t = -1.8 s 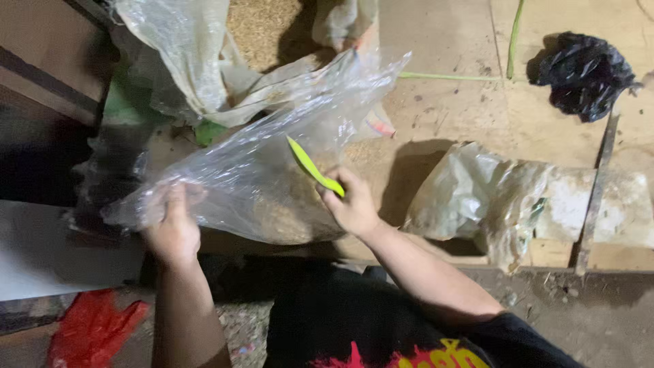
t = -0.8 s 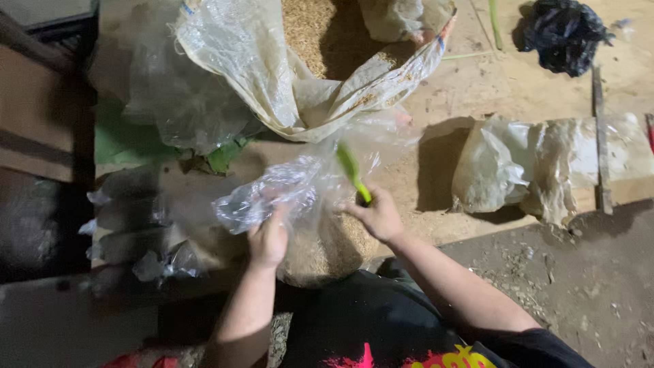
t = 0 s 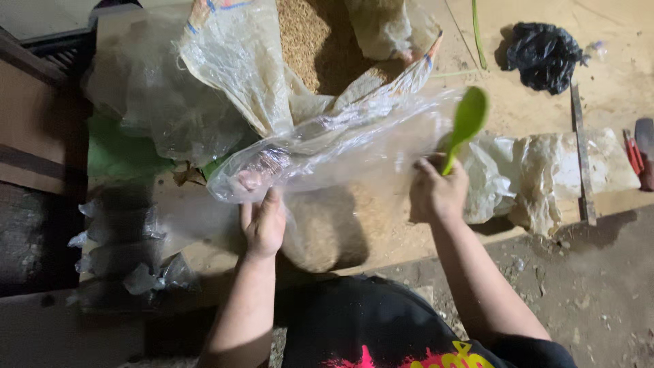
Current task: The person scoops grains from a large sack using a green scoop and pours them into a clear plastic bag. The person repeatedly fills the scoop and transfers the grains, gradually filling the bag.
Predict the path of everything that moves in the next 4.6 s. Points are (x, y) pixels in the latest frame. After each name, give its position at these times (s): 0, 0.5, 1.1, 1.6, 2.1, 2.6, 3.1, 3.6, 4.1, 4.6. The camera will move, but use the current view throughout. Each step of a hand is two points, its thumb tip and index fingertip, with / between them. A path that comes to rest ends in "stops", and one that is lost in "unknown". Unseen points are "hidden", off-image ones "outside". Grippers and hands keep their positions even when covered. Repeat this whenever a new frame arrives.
green plastic scoop: (465, 123) (530, 97) (425, 66) (604, 135) (607, 3) (367, 81) (328, 81) (329, 61) (330, 38) (331, 12)
clear plastic bag of grain: (327, 184) (389, 177) (386, 173) (400, 176) (385, 180) (362, 186) stops
large white woven grain sack: (312, 59) (312, 59) (312, 59) (312, 59) (312, 59) (312, 34) (322, 34) (316, 37) (324, 41) (303, 31)
left hand: (272, 195)/(253, 164) (264, 157)/(249, 139) (329, 126)/(325, 142) (288, 99)/(285, 126) (304, 130)/(266, 96) (279, 77)/(237, 10) (282, 120)/(259, 54) (301, 115)/(268, 53) (288, 85)/(258, 39) (277, 79)/(232, 32)
right hand: (421, 159)/(426, 157) (480, 137)/(492, 115) (439, 104)/(452, 75) (549, 138)/(550, 132) (595, 79)/(611, 49) (378, 58)/(382, 60) (339, 93)/(343, 71) (327, 66)/(324, 57) (325, 56)/(326, 52) (358, 33)/(361, 30)

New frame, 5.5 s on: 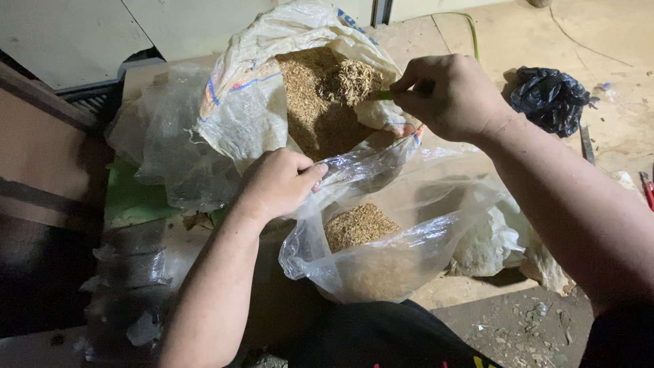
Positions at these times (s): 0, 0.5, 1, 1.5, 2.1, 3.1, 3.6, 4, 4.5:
green plastic scoop: (368, 89) (397, 152) (420, 170) (379, 128) (365, 157) (334, 113) (318, 89) (333, 82) (361, 100)
clear plastic bag of grain: (376, 233) (374, 234) (371, 232) (371, 241) (376, 243) (365, 256) (364, 250) (372, 248) (381, 248)
left hand: (326, 169)/(312, 186) (317, 168)/(315, 180) (328, 169)/(321, 182) (342, 213)/(332, 176) (342, 206)/(352, 186) (353, 213)/(352, 185) (334, 207)/(334, 199) (333, 192)/(336, 193) (343, 221)/(342, 199)
right hand: (400, 100)/(401, 89) (451, 159)/(443, 161) (482, 190)/(480, 174) (422, 137)/(408, 131) (395, 149)/(391, 140) (321, 128)/(318, 124) (334, 110)/(333, 100) (362, 102)/(359, 90) (398, 116)/(390, 107)

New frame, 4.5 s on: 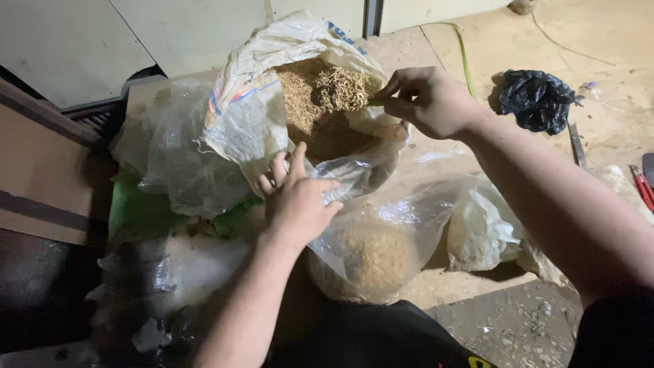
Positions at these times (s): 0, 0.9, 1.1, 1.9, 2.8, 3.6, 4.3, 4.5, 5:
green plastic scoop: (353, 94) (426, 149) (441, 129) hidden hidden (317, 85) (340, 96) (341, 96) (372, 146)
clear plastic bag of grain: (378, 237) (383, 231) (390, 230) (363, 251) (363, 251) (367, 243) (368, 234) (367, 235) (363, 230)
large white woven grain sack: (307, 107) (307, 107) (307, 107) (307, 107) (290, 111) (296, 111) stops
left hand: (340, 211)/(339, 189) (362, 234)/(333, 168) (354, 205)/(313, 160) (344, 207)/(312, 165) (321, 216)/(290, 164) (362, 269)/(363, 266) (374, 231)/(363, 207) (361, 217)/(342, 238) (378, 266)/(348, 233)
right hand: (388, 107)/(380, 100) (486, 167)/(478, 160) (496, 149)/(486, 131) (324, 121)/(326, 123) (318, 118)/(327, 121) (336, 103)/(329, 98) (364, 111)/(365, 113) (371, 112)/(365, 112) (404, 151)/(393, 152)

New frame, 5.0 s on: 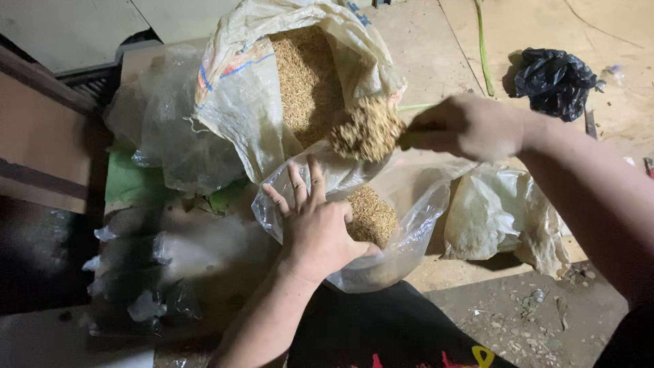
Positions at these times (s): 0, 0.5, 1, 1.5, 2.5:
green plastic scoop: (376, 133) (416, 148) (484, 207) (416, 207) (523, 156)
clear plastic bag of grain: (363, 220) (363, 210) (367, 230) (359, 230) (376, 238)
left hand: (376, 258)/(347, 223) (368, 244)/(336, 215) (263, 267)/(243, 263) (288, 236)/(278, 238) (218, 272)/(232, 281)
right hand: (410, 139)/(399, 140) (467, 165)/(473, 148) (479, 243)/(478, 239) (407, 247)/(411, 234) (509, 206)/(513, 180)

